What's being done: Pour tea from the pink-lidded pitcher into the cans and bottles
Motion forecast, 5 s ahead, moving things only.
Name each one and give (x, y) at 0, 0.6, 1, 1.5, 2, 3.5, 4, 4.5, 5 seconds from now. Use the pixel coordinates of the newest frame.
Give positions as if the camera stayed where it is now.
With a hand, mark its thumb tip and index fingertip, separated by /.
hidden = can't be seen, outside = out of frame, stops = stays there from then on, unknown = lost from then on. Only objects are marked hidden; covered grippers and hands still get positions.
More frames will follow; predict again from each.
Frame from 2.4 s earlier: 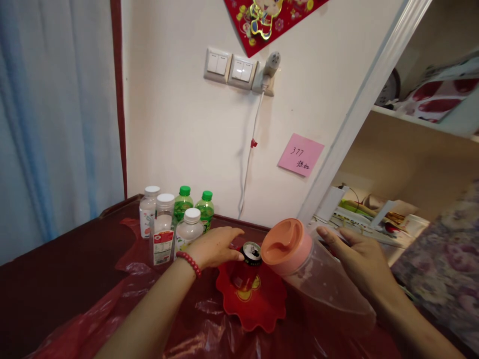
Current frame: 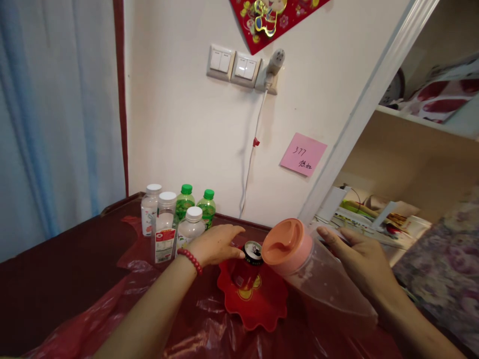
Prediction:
left hand: (242, 256)/(246, 232) (242, 256)/(246, 232) (242, 256)/(245, 232) (242, 256)/(245, 232) (241, 255)/(245, 231) (244, 258)/(248, 234) (247, 263)/(250, 240) stops
right hand: (321, 229)/(339, 253) (319, 229)/(338, 253) (320, 230)/(336, 252) (320, 230)/(336, 253) (347, 234)/(353, 260) (333, 236)/(334, 252) unknown

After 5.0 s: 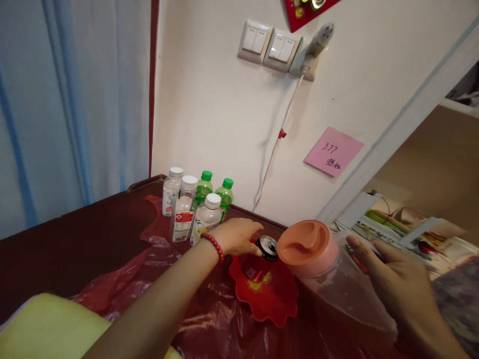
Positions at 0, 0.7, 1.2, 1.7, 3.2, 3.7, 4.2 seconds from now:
right hand: (349, 238)/(362, 262) (350, 237)/(354, 250) (349, 237)/(355, 251) (349, 237)/(355, 250) (347, 238)/(360, 260) (347, 238)/(356, 255) (349, 238)/(361, 258)

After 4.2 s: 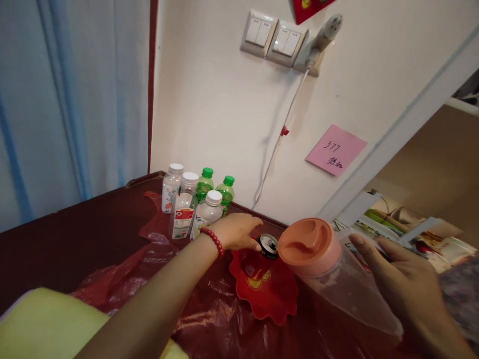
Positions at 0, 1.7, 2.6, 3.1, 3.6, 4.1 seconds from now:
clear pitcher with pink lid: (336, 282) (333, 265) (326, 254) (325, 259) (323, 258) (338, 259)
red drink can with black rim: (260, 257) (264, 256) (265, 253) (266, 252) (266, 252) (277, 255)
left hand: (260, 249)/(263, 224) (257, 244)/(261, 222) (258, 241)/(262, 221) (258, 239)/(263, 221) (261, 234)/(265, 217) (280, 209)/(282, 206)
right hand: (352, 237)/(363, 258) (399, 248)/(392, 276) (401, 260)/(378, 276) (400, 267)/(373, 280) (394, 266)/(368, 270) (389, 288)/(389, 287)

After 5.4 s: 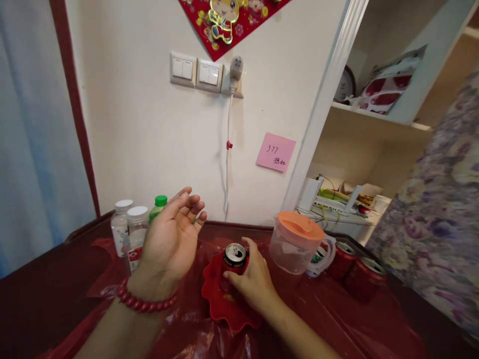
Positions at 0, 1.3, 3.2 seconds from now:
red drink can with black rim: (233, 268) (333, 307) (337, 270)
left hand: (189, 196)/(189, 192) (193, 192)/(185, 186) (184, 187)/(183, 183)
right hand: (230, 274)/(241, 239) (329, 306)/(343, 271) (332, 264)/(349, 254)

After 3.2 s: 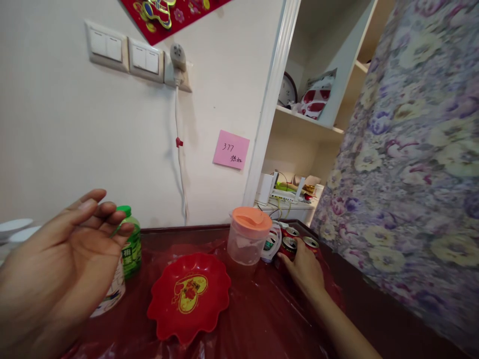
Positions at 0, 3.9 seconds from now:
red drink can with black rim: (286, 255) (298, 262)
white bottle cap: (25, 235) (243, 308)
left hand: (96, 199)/(96, 194) outside/(206, 292)
right hand: (283, 251)/(295, 239) (272, 323)/(260, 292)

